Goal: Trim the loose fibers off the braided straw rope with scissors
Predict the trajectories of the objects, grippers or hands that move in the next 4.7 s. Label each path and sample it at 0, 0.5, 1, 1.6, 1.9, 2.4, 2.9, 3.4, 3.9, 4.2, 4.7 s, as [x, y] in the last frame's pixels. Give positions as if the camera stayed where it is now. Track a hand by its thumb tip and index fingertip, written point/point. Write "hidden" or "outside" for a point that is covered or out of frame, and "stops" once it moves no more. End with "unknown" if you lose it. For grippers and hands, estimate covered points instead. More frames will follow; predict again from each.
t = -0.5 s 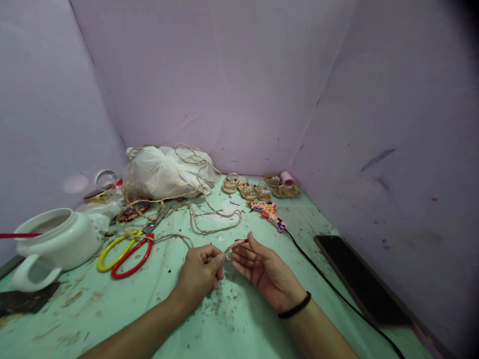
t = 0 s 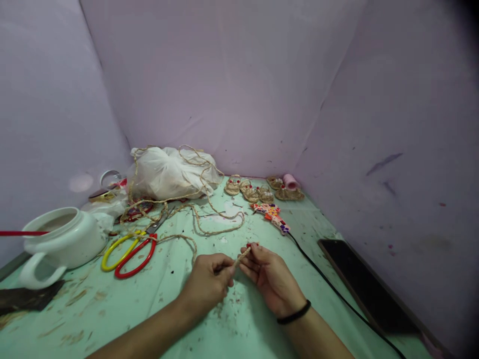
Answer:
braided straw rope: [239, 259] [242, 265] [241, 265] [227, 284] [225, 260] [214, 266] [233, 272] [237, 276] [236, 265] [237, 270] [246, 267]
left hand: [236, 269]/[237, 277] [233, 269]/[228, 284] [231, 269]/[231, 284] [220, 269]/[207, 284] [203, 239]/[181, 252] [198, 235]/[176, 252] [214, 283]/[218, 273] [220, 280]/[223, 288] [220, 272]/[218, 278] [219, 271]/[221, 278] [243, 278]/[248, 285]
right hand: [248, 243]/[249, 247] [253, 238]/[256, 247] [252, 240]/[258, 243] [235, 262]/[238, 265] [258, 251]/[262, 248] [250, 256]/[251, 255] [271, 242]/[274, 237] [274, 240]/[276, 235] [275, 239]/[279, 235] [270, 239]/[276, 235] [255, 234]/[252, 236]

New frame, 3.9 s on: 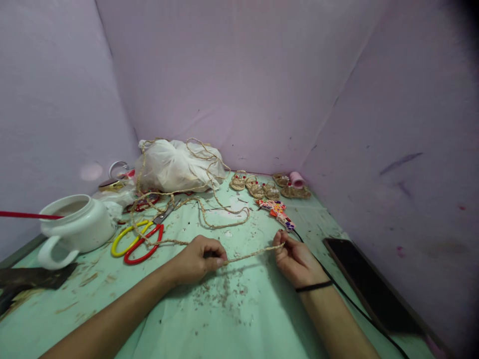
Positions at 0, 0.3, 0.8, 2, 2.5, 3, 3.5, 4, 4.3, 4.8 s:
braided straw rope: [241, 258] [242, 263] [252, 261] [238, 258] [236, 252] [238, 249] [236, 249] [237, 246] [236, 251] [231, 257]
left hand: [227, 264]/[224, 269] [226, 263]/[227, 270] [249, 271]/[253, 278] [224, 249]/[232, 235] [224, 250]/[232, 254] [225, 249]/[237, 238] [222, 246]/[226, 251] [221, 243]/[223, 251] [215, 255]/[218, 263] [222, 257]/[219, 266]
right hand: [280, 236]/[285, 231] [276, 236]/[282, 231] [262, 230]/[258, 231] [251, 259]/[244, 259] [253, 257]/[245, 254] [250, 253]/[243, 254] [249, 250]/[243, 250] [243, 253]/[241, 245] [252, 251]/[247, 252] [241, 259]/[236, 256]

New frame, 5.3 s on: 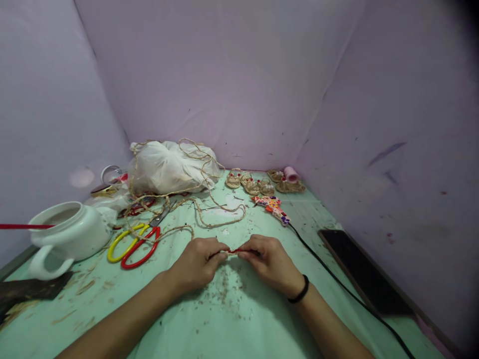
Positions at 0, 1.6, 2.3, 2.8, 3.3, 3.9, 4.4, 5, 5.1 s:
braided straw rope: [231, 253] [227, 244] [224, 239] [223, 236] [218, 234] [222, 234] [225, 239] [221, 243] [220, 245]
small woven straw sandal: [290, 186] [290, 186] [283, 187] [293, 176] [239, 232] [247, 227] [241, 231] [234, 235] [232, 235]
left hand: [225, 254]/[232, 258] [217, 245]/[220, 251] unknown
right hand: [240, 254]/[236, 256] [305, 170]/[305, 171] [281, 182]/[281, 178] [292, 174]/[290, 172] [242, 236]/[243, 224] [251, 238]/[254, 215] [242, 243]/[247, 218] [235, 248]/[241, 225] [235, 248]/[241, 225]

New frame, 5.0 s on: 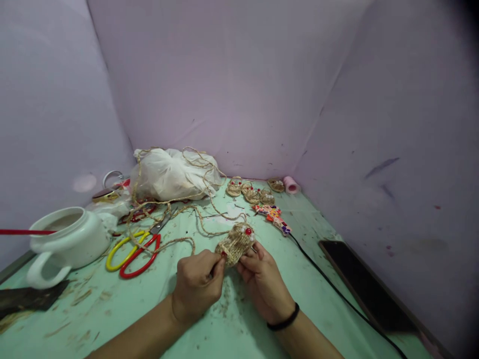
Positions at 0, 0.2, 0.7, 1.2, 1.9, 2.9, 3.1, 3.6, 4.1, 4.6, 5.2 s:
braided straw rope: [223, 252] [222, 254] [223, 257] [228, 258] [229, 250] [229, 263] [228, 260] [223, 247] [228, 259] [228, 259] [227, 254]
small woven straw sandal: [237, 244] [235, 244] [236, 246] [244, 249] [294, 203] [292, 199] stops
left hand: [221, 261]/[221, 272] [220, 261]/[220, 275] [220, 261]/[219, 272] [226, 265]/[232, 259] [219, 256]/[222, 258] [220, 259]/[226, 257] [216, 253]/[222, 258] [210, 246]/[213, 248] [219, 260]/[228, 256] [222, 256]/[223, 260] [217, 252]/[222, 258]
right hand: [238, 258]/[243, 234] [238, 258]/[243, 234] [236, 258]/[242, 238] [242, 246]/[245, 240] [292, 193]/[292, 196] [236, 248]/[234, 250] [233, 256]/[231, 250] [235, 258]/[236, 254] [228, 266]/[229, 269] [232, 259]/[234, 255] [236, 260]/[227, 258]

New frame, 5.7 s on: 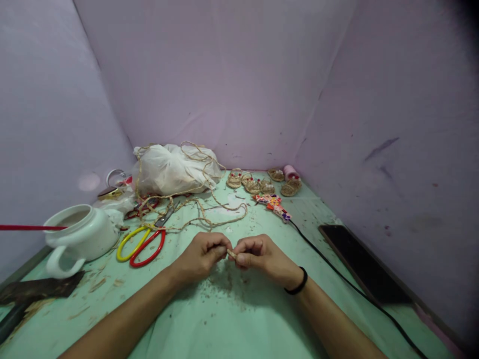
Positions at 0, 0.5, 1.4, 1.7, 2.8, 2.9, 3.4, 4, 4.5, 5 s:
braided straw rope: [231, 253] [233, 251] [238, 242] [243, 248] [239, 246] [239, 246] [234, 248] [232, 241] stops
left hand: [227, 250]/[229, 257] [223, 247]/[222, 253] [232, 247]/[229, 253] [237, 258]/[232, 267] [234, 250]/[232, 257] [232, 250]/[231, 256] [224, 243]/[228, 237] [223, 238]/[229, 241] [224, 239]/[229, 241] [223, 240]/[232, 238]
right hand: [235, 258]/[232, 262] [244, 257]/[242, 255] [250, 226]/[252, 227] [248, 230]/[253, 228] [241, 231]/[237, 234] [240, 233]/[236, 234] [237, 244]/[233, 250] [234, 246]/[230, 242] [242, 240]/[233, 239] [243, 240]/[234, 240]

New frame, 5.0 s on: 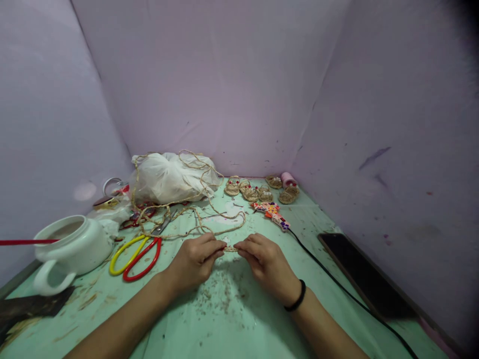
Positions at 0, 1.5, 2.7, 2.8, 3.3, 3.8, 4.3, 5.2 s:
braided straw rope: [230, 249] [228, 248] [225, 258] [226, 265] [227, 244] [230, 248] [227, 249] [224, 258]
left hand: [220, 252]/[229, 249] [219, 249]/[222, 253] [222, 272]/[231, 265] [225, 271]/[234, 267] [216, 249]/[219, 248] [212, 251]/[212, 262] [210, 249]/[209, 261] [222, 256]/[221, 261]
right hand: [241, 251]/[232, 251] [234, 250]/[230, 241] [226, 263]/[228, 278] [229, 261]/[227, 268] [238, 243]/[239, 247] [246, 243]/[249, 253] [246, 247]/[241, 231] [229, 263]/[224, 252]

